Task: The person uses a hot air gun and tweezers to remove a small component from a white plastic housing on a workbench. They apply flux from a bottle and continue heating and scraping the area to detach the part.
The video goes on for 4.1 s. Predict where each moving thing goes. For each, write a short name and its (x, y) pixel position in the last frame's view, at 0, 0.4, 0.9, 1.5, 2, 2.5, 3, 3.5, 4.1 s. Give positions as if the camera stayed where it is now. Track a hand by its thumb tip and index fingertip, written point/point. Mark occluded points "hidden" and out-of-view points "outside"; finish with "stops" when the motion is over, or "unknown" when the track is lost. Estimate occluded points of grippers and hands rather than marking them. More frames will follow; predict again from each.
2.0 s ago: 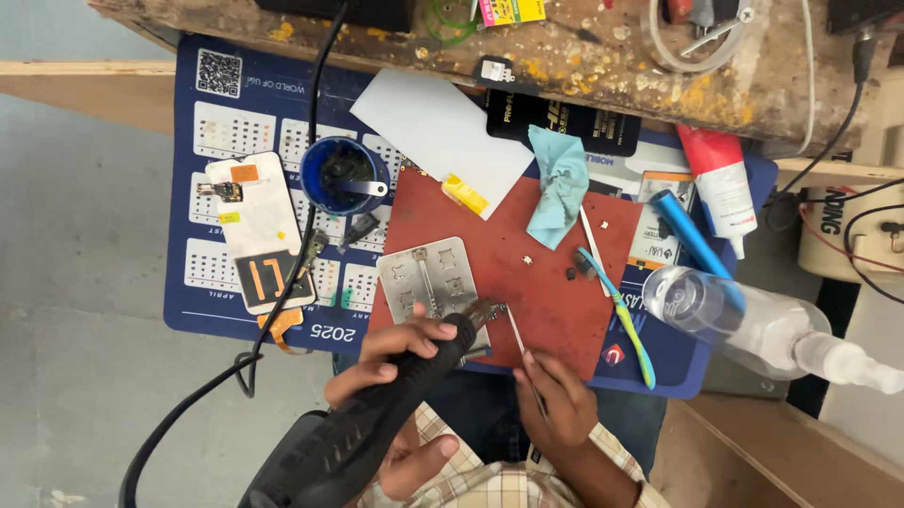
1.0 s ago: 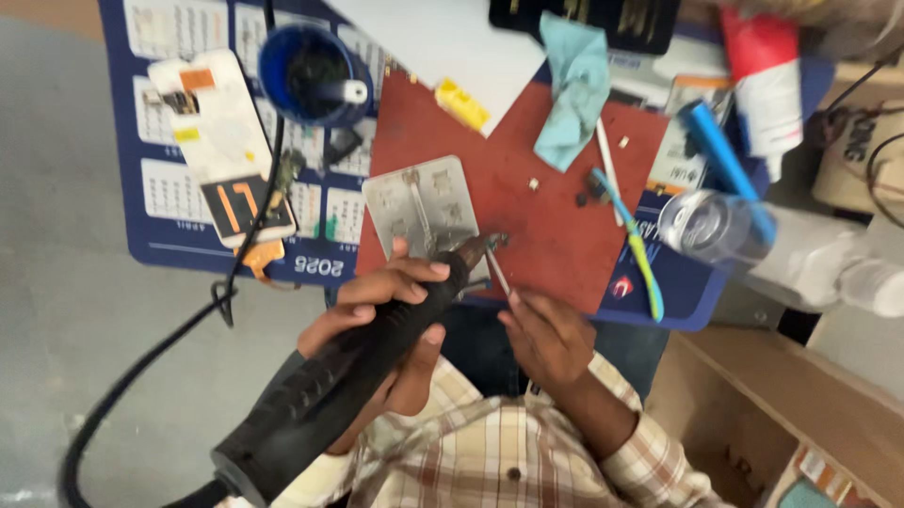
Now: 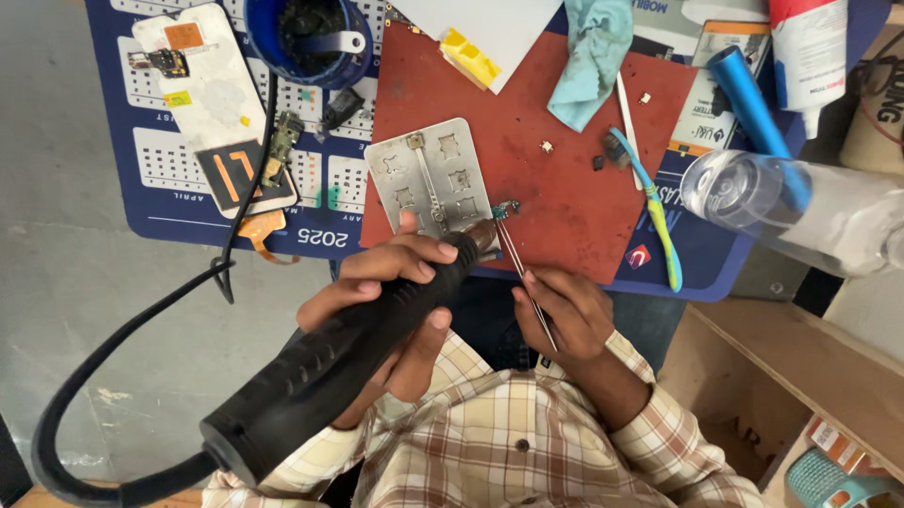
black hot air gun: (346, 350) (346, 351) (339, 361) (320, 374) (319, 389) (295, 406) (297, 412) (298, 406) (369, 379)
metal tweezers: (525, 284) (524, 287) (527, 274) (538, 272) (534, 260) (555, 255) (583, 250) (566, 264) (553, 271)
small teal circuit board: (504, 210) (503, 213) (506, 207) (507, 206) (505, 204) (514, 206) (532, 195) (527, 208) (516, 220)
left hand: (446, 310)/(373, 285) (448, 311)/(372, 285) (449, 327)/(363, 291) (438, 335)/(337, 311) (440, 354)/(335, 330) (423, 376)/(310, 353) (422, 377)/(317, 355) (422, 365)/(317, 350) (434, 320)/(361, 355)
right hand: (518, 283)/(530, 277) (518, 283)/(528, 280) (522, 270)/(529, 266) (533, 269)/(539, 270) (527, 258)/(532, 257) (556, 257)/(554, 261) (588, 249)/(585, 244) (567, 260)/(568, 263) (554, 267)/(549, 271)

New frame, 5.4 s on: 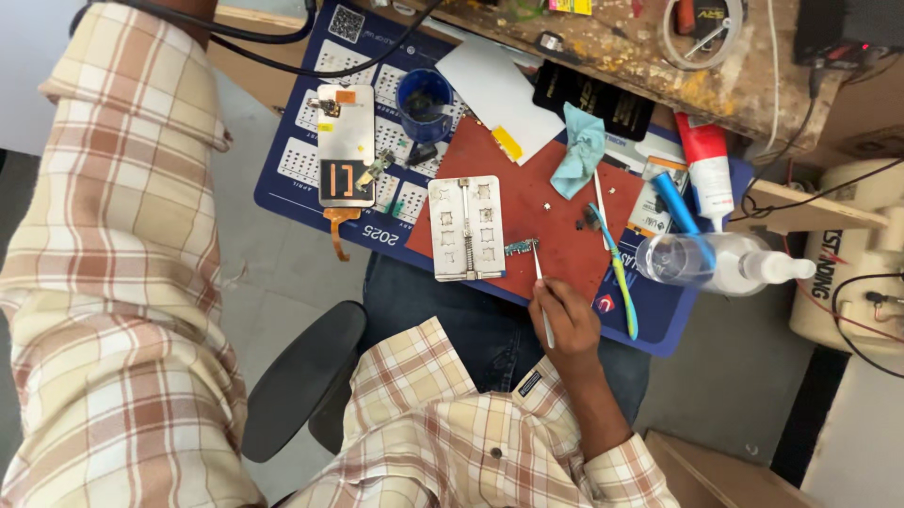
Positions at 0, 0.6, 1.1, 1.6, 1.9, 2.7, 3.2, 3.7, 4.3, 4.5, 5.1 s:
metal tweezers: (542, 292) (542, 284) (581, 288) (585, 322) (576, 319) (571, 339) (569, 338) (555, 295) (566, 267) (549, 271) (586, 247)
small teal circuit board: (520, 247) (519, 244) (569, 237) (569, 263) (565, 263) (565, 289) (560, 284) (542, 233) (540, 220) stops
right hand: (535, 289)/(538, 283) (538, 286)/(545, 281) (598, 300)/(589, 291) (599, 331)/(605, 338) (590, 333)/(599, 340) (595, 368)/(585, 371) (594, 362)/(587, 369) (601, 339)/(587, 322) (568, 280)/(573, 269) (552, 290)/(559, 275) (600, 266)/(598, 249)

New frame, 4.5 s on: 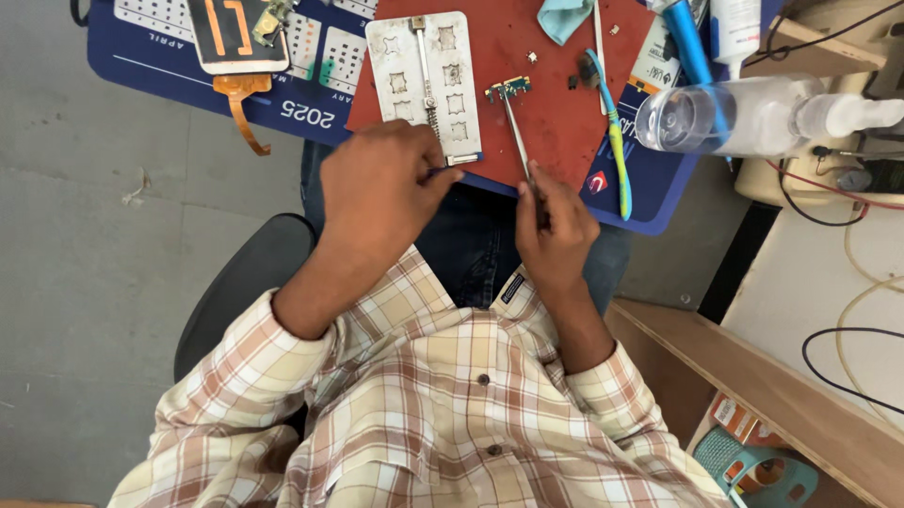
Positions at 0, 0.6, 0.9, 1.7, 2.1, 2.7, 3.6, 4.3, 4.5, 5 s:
metal tweezers: (524, 159) (571, 127) (575, 173) (562, 166) (568, 144) (564, 188) (542, 190) (561, 179) (564, 135) (556, 182)
small teal circuit board: (507, 87) (508, 93) (501, 106) (496, 108) (506, 110) (507, 111) (502, 106) (502, 106) (496, 105) (501, 116)
left hand: (460, 178)/(435, 168) (444, 179)/(451, 145) (448, 179)/(448, 160) (446, 169)/(448, 159) (445, 171)/(448, 160) (450, 169)/(452, 156) (451, 168)/(453, 154) (450, 169)/(451, 153) (450, 168)/(452, 156) (452, 172)/(454, 162)
right hand: (527, 184)/(537, 165) (586, 151)/(587, 128) (590, 180)/(589, 161) (571, 176)/(568, 157) (575, 152)/(571, 135) (569, 192)/(566, 182) (550, 197)/(549, 182) (568, 184)/(566, 168) (575, 146)/(570, 130) (564, 183)/(561, 172)

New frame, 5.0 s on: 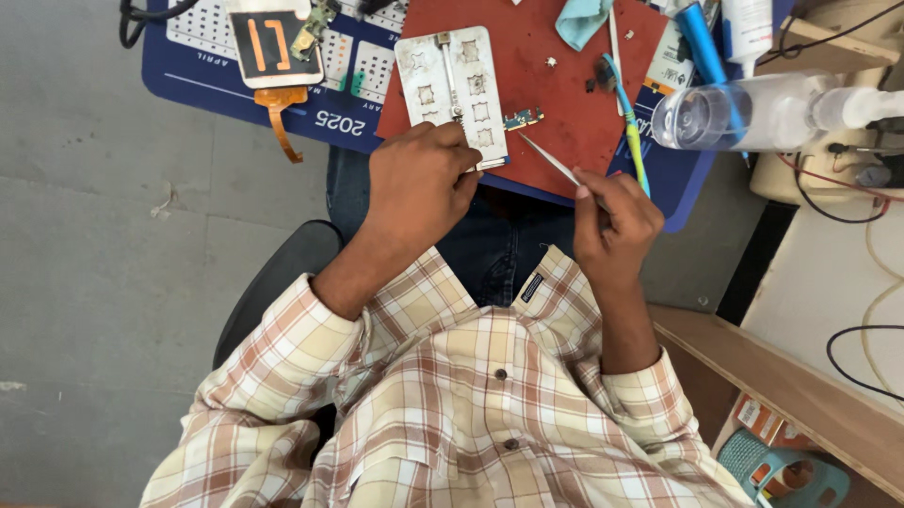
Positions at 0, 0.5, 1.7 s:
metal tweezers: (576, 181) (573, 169) (619, 188)
left hand: (475, 174)/(477, 164) (481, 172)/(483, 162) outside
right hand: (584, 182)/(581, 170) (584, 177)/(581, 163) (619, 167)/(614, 164)

